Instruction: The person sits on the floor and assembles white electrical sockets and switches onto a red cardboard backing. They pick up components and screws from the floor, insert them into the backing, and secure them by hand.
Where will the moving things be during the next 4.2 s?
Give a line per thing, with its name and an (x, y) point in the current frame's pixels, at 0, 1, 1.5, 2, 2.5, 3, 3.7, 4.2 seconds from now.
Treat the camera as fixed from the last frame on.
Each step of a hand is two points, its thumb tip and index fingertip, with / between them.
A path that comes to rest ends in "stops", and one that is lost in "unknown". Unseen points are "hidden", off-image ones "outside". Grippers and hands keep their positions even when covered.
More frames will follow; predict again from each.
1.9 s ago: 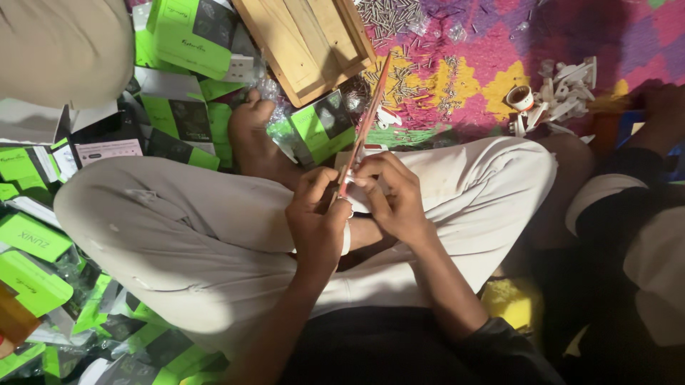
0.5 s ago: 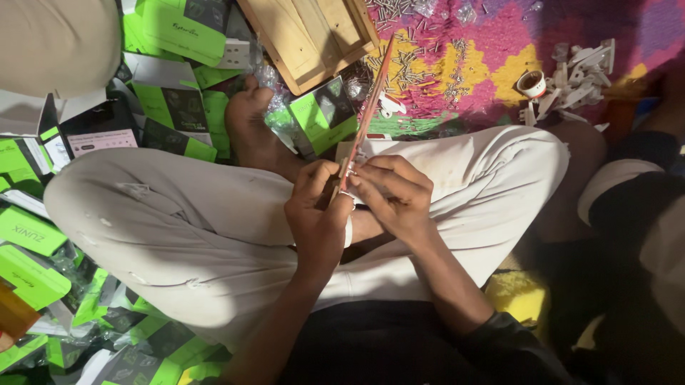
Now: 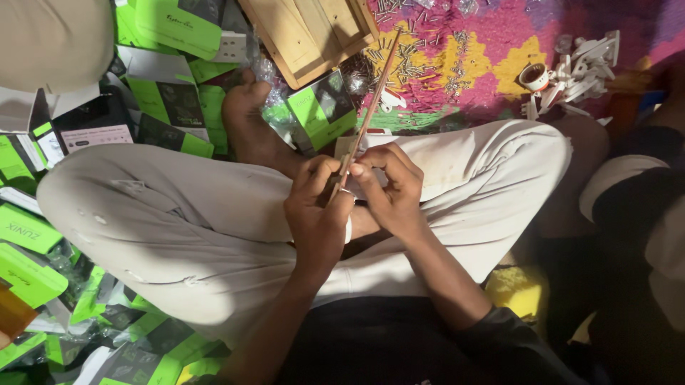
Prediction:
red switchboard panel: (367, 115) (367, 115) (369, 117) (368, 118) (372, 117) (400, 149) (412, 170) (405, 170)
left hand: (344, 193)/(343, 174) (344, 189)/(342, 173) (344, 192)/(343, 174) (342, 193)/(343, 172) (346, 193)/(345, 173) (390, 211)/(377, 201) (408, 231)/(407, 221) (397, 234)/(402, 220)
right hand: (355, 164)/(361, 162) (354, 172)/(360, 167) (356, 173)/(362, 165) (355, 167)/(363, 165) (367, 162)/(367, 164) (425, 198)/(406, 194) (421, 233)/(413, 226) (415, 229)/(407, 227)

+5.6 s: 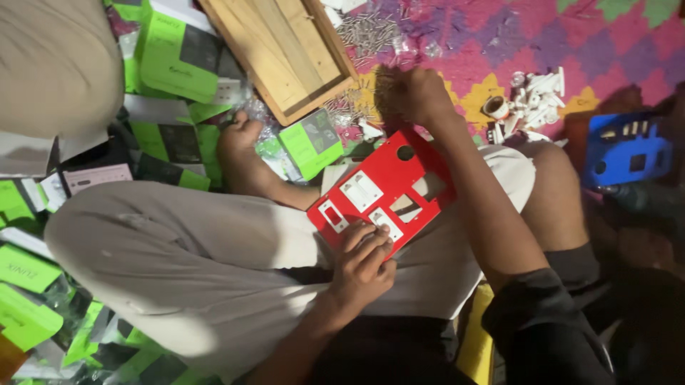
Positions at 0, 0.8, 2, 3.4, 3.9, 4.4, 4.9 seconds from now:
red switchboard panel: (382, 195) (381, 196) (388, 191) (368, 171) (371, 167) (383, 157) (390, 150)
left hand: (382, 251)/(386, 241) (386, 252)/(388, 242) (394, 251)/(392, 244) (336, 226)/(340, 199) (343, 224)/(344, 200) (356, 221)/(355, 205) (370, 211)/(366, 192)
right hand: (393, 88)/(398, 82) (444, 169)/(444, 172) (408, 235)/(402, 233) (389, 201)/(389, 195) (357, 207)/(358, 195) (365, 209)/(370, 198) (379, 190)/(383, 193)

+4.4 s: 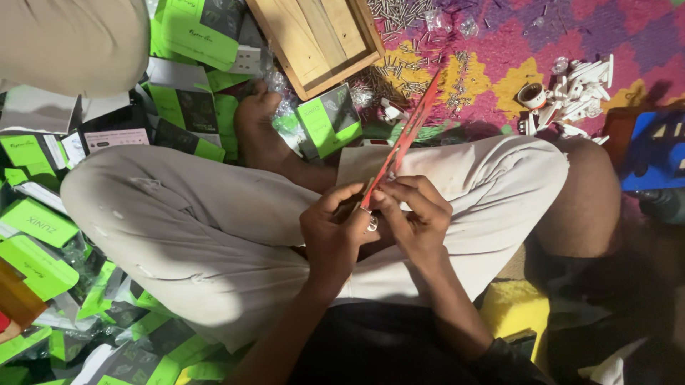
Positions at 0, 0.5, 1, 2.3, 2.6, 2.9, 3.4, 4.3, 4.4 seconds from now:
left hand: (368, 204)/(368, 187) (383, 195)/(380, 176) (381, 188)/(385, 172) (369, 205)/(375, 190) (368, 212)/(377, 193) (369, 205)/(376, 189) stops
right hand: (378, 193)/(384, 182) (394, 175)/(399, 178) (390, 176)/(398, 172) (383, 192)/(388, 190) (388, 192)/(393, 185) (379, 193)/(389, 185) (381, 194)/(383, 189) (455, 109)/(461, 104) (449, 108)/(460, 101)

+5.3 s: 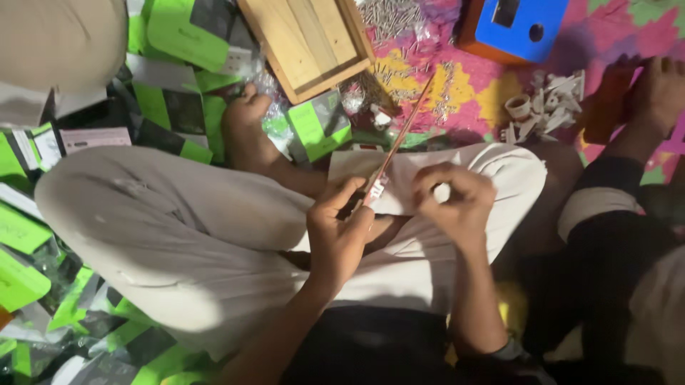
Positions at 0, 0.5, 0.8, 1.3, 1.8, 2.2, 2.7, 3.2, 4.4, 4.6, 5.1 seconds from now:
red switchboard panel: (393, 150) (391, 155) (394, 150) (398, 141) (396, 146) (391, 160) (396, 154) (394, 148) (395, 154) (396, 174) (353, 183)
left hand: (368, 207)/(370, 188) (378, 201)/(373, 188) (372, 207)/(371, 187) (368, 208)/(375, 191) (365, 214)/(375, 194) (369, 215)/(375, 193) (369, 214)/(378, 196) (367, 214)/(374, 197) (366, 217)/(373, 190) (355, 220)/(362, 198) (344, 246)/(349, 236)
right hand: (421, 188)/(425, 184) (385, 199)/(394, 195) (382, 196)/(390, 191) (375, 194)/(384, 187) (377, 187)/(384, 187) (393, 181)/(387, 184) (386, 187)/(387, 189) (384, 188)/(385, 188) (377, 190)/(378, 194) (487, 154)/(451, 164) outside

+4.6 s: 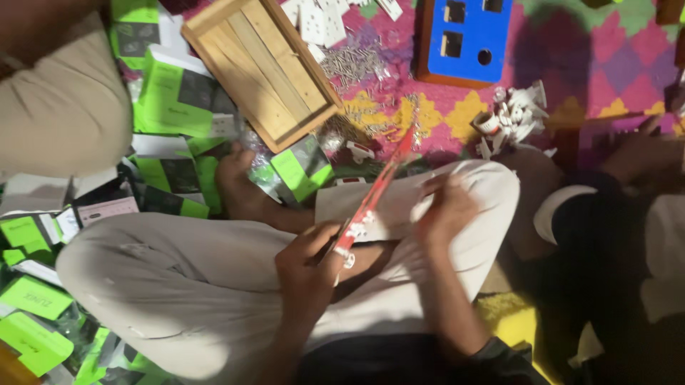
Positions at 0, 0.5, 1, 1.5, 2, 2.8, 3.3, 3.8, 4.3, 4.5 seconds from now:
red switchboard panel: (371, 203) (338, 216) (335, 217) (339, 216) (338, 214) (338, 215) (335, 214) (335, 214) (343, 215) (342, 204)
white five-pin socket: hidden (337, 35) (375, 199) (359, 235) (357, 233) (360, 234) (359, 236) (361, 237) (363, 238) (340, 238)
left hand: (339, 251)/(344, 229) (337, 277)/(340, 266) (356, 259)/(331, 235) (360, 253)/(343, 223) (360, 254)/(338, 223) (359, 254)/(341, 226) (367, 253)/(342, 223) (365, 255)/(343, 224) (367, 258)/(352, 222) (352, 261)/(324, 222)
right hand: (458, 171)/(429, 185) (333, 25)/(342, 31) (390, 208)/(389, 207) (393, 211)/(402, 205) (368, 129)/(371, 125) (379, 113)/(384, 117) (367, 224)/(364, 219) (356, 225)/(361, 216) (417, 140)/(426, 131) (415, 134)/(424, 127)

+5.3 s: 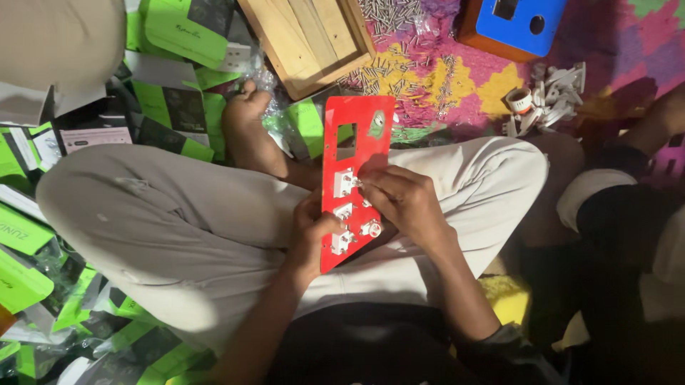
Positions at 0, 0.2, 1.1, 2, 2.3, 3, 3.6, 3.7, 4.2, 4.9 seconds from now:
red switchboard panel: (353, 180) (357, 180) (345, 177) (315, 175) (245, 156) (351, 188) stops
white five-pin socket: (344, 183) (348, 185) (331, 179) (298, 177) (247, 181) (371, 213) stops
left hand: (338, 225)/(348, 197) (341, 229)/(350, 196) (323, 216)/(340, 191) (294, 219)/(295, 185) (258, 239)/(240, 171) (367, 233)/(375, 206) (368, 231)/(368, 204) stops
right hand: (366, 188)/(366, 176) (368, 190)/(368, 179) (358, 201)/(362, 192) (390, 144)/(390, 149) (382, 60)/(382, 45) (408, 52)/(410, 55) (393, 215)/(404, 211) (383, 227)/(394, 223) (376, 228)/(383, 225) (369, 226)/(383, 214)

